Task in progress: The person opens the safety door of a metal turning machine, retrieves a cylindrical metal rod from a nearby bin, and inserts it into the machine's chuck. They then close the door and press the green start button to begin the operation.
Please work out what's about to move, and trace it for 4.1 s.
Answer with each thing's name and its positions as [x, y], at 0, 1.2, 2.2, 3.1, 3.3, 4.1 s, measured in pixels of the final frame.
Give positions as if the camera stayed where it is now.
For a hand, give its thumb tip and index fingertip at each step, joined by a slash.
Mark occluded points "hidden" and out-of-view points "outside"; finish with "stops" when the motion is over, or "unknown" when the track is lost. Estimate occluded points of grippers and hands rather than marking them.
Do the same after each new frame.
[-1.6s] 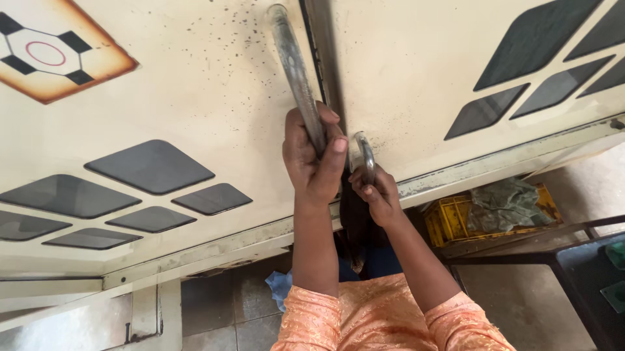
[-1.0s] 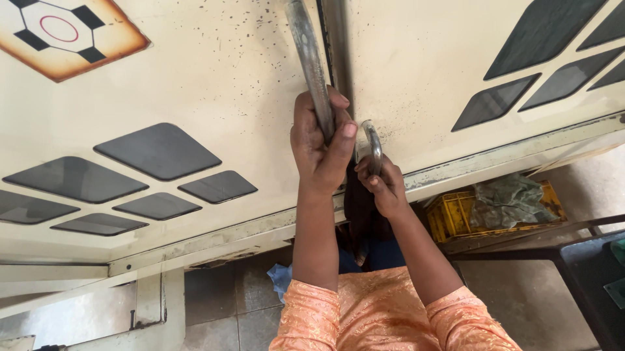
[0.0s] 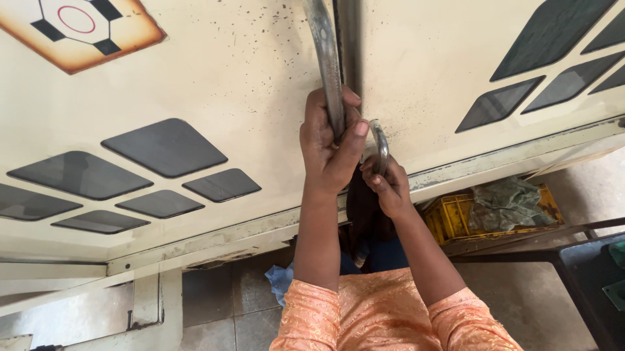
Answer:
left hand: [363, 120]/[351, 101] [362, 119]/[351, 99] [364, 121]/[351, 101] [366, 117]/[354, 99] [334, 127]/[356, 99] [348, 138]/[347, 90]

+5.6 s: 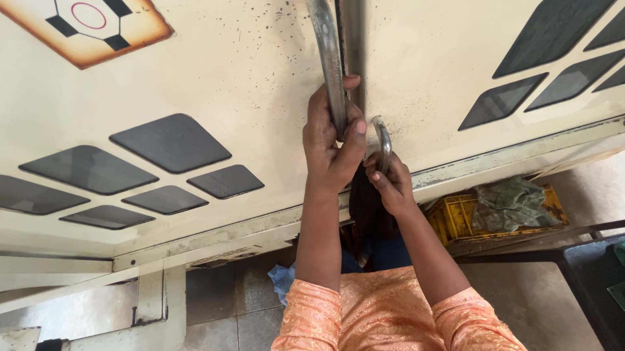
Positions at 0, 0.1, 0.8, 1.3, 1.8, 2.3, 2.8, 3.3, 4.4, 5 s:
black cloth: [367, 211] [367, 211] [373, 174] [382, 201] [366, 189] [360, 184] [371, 180] [360, 185] [341, 203] [345, 197]
left hand: [364, 120]/[347, 81] [365, 117]/[347, 81] [282, 205]/[316, 161] [272, 208]/[312, 161] [347, 211]/[364, 181] [350, 195]/[374, 202] [386, 268]/[393, 233] [380, 201]/[370, 191] [357, 210]/[347, 187] [366, 209]/[360, 191]
right hand: [374, 173]/[369, 162] [374, 173]/[369, 159] [384, 201]/[386, 193] [418, 259]/[413, 252] [345, 255]/[351, 213] [339, 282]/[345, 228] [360, 241]/[359, 224] [365, 268]/[341, 241] [348, 229]/[340, 197] [345, 233]/[342, 200]

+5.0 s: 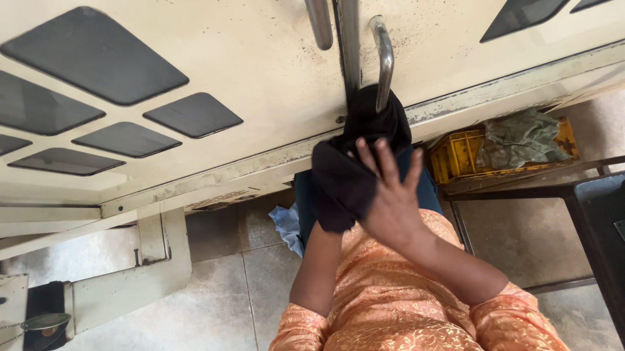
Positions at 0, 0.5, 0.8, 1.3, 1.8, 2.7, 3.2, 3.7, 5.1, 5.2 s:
cream sliding door with orange logo: [168, 47] [168, 47] [168, 47] [168, 47] [168, 47] [168, 47] [153, 18] [155, 24] [148, 30] [145, 29]
black cloth: [353, 156] [357, 143] [379, 157] [372, 157] [371, 161] [376, 164] stops
left hand: [375, 170]/[370, 150] [354, 177]/[343, 156] [364, 189]/[357, 164] [372, 187]/[362, 160] [388, 187]/[383, 161] [275, 62]/outside [333, 35]/[355, 19] [359, 33]/[355, 20] [356, 44]/[342, 21] [354, 46]/[338, 21]
right hand: [353, 195]/[351, 159] [344, 199]/[334, 170] [292, 214]/[291, 156] [397, 205]/[371, 167] [360, 233]/[366, 209] [398, 110]/[375, 121] [400, 115]/[379, 125] [397, 117]/[378, 125] [389, 126]/[370, 121] [388, 126]/[368, 121]

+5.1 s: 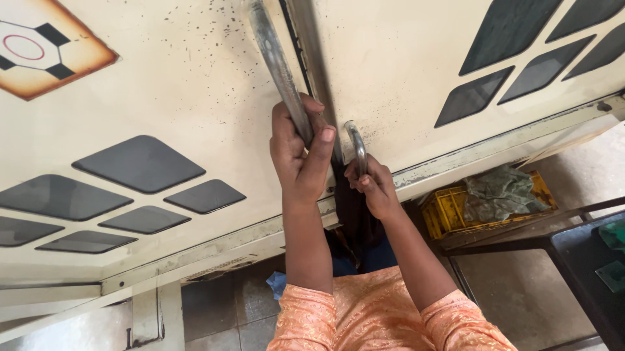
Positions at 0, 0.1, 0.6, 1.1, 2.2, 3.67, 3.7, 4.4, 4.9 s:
cream sliding door with orange logo: [166, 129] [163, 130] [165, 131] [170, 132] [147, 135] [113, 132] stops
left hand: [329, 124]/[316, 107] [327, 126]/[314, 107] [332, 130]/[315, 110] [334, 131]/[318, 113] [314, 137]/[294, 119] [279, 144]/[259, 124] [279, 144]/[259, 125] [279, 142]/[261, 120] [279, 141]/[258, 119]
right hand: [365, 178]/[349, 173] [364, 179]/[348, 173] [364, 179]/[349, 174] [363, 180]/[349, 175] [367, 177]/[359, 170] [362, 175]/[357, 164] stops

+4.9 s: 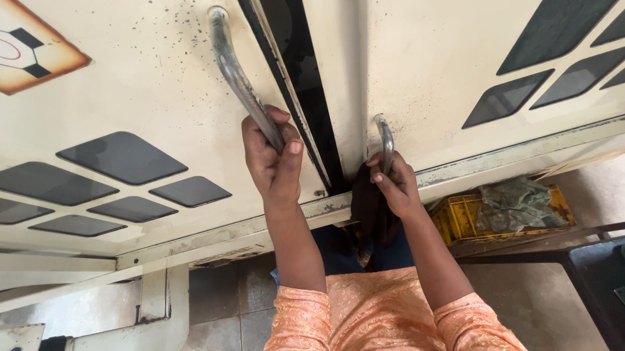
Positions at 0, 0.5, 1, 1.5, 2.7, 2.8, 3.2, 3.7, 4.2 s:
cream sliding door with orange logo: [145, 124] [147, 121] [146, 119] [96, 147] [32, 194] [33, 202] [41, 188] [107, 193] [107, 193]
left hand: [298, 138]/[278, 116] [301, 137]/[283, 116] [296, 143]/[278, 120] [218, 167]/[195, 144] [136, 190]/[119, 171] [141, 195]/[119, 174] [143, 185]/[110, 167] [185, 258]/[116, 252] [228, 350]/[186, 344]
right hand: [375, 174]/[372, 162] [378, 174]/[374, 162] [378, 174]/[375, 162] [376, 177]/[373, 162] [378, 174]/[377, 155] [378, 172]/[377, 154] [374, 167]/[372, 149] [367, 167]/[365, 153] [365, 171]/[365, 154]

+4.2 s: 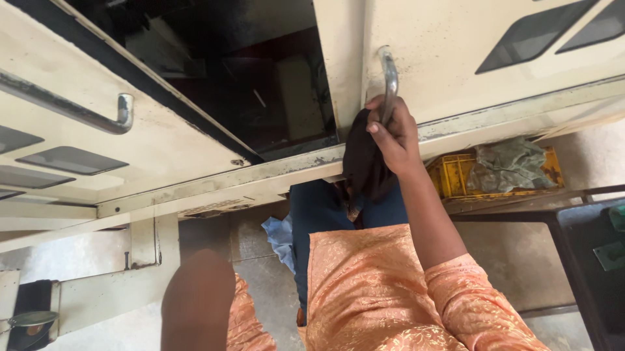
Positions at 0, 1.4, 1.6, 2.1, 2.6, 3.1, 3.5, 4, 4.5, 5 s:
cream sliding door with orange logo: [59, 122] [59, 122] [59, 122] [131, 53] outside outside outside outside outside outside
left hand: [208, 287]/[164, 277] [67, 171]/[85, 161] [37, 120]/[68, 113] [14, 14]/[88, 16] outside outside outside outside [415, 6]/outside [421, 9]/outside
right hand: [370, 124]/[372, 106] [380, 120]/[381, 101] [384, 118]/[385, 100] [389, 110]/[392, 102] [387, 115]/[386, 101] [402, 127]/[400, 117] [400, 126]/[397, 120] [400, 113]/[400, 103] [399, 102]/[401, 83] [401, 104]/[406, 79]

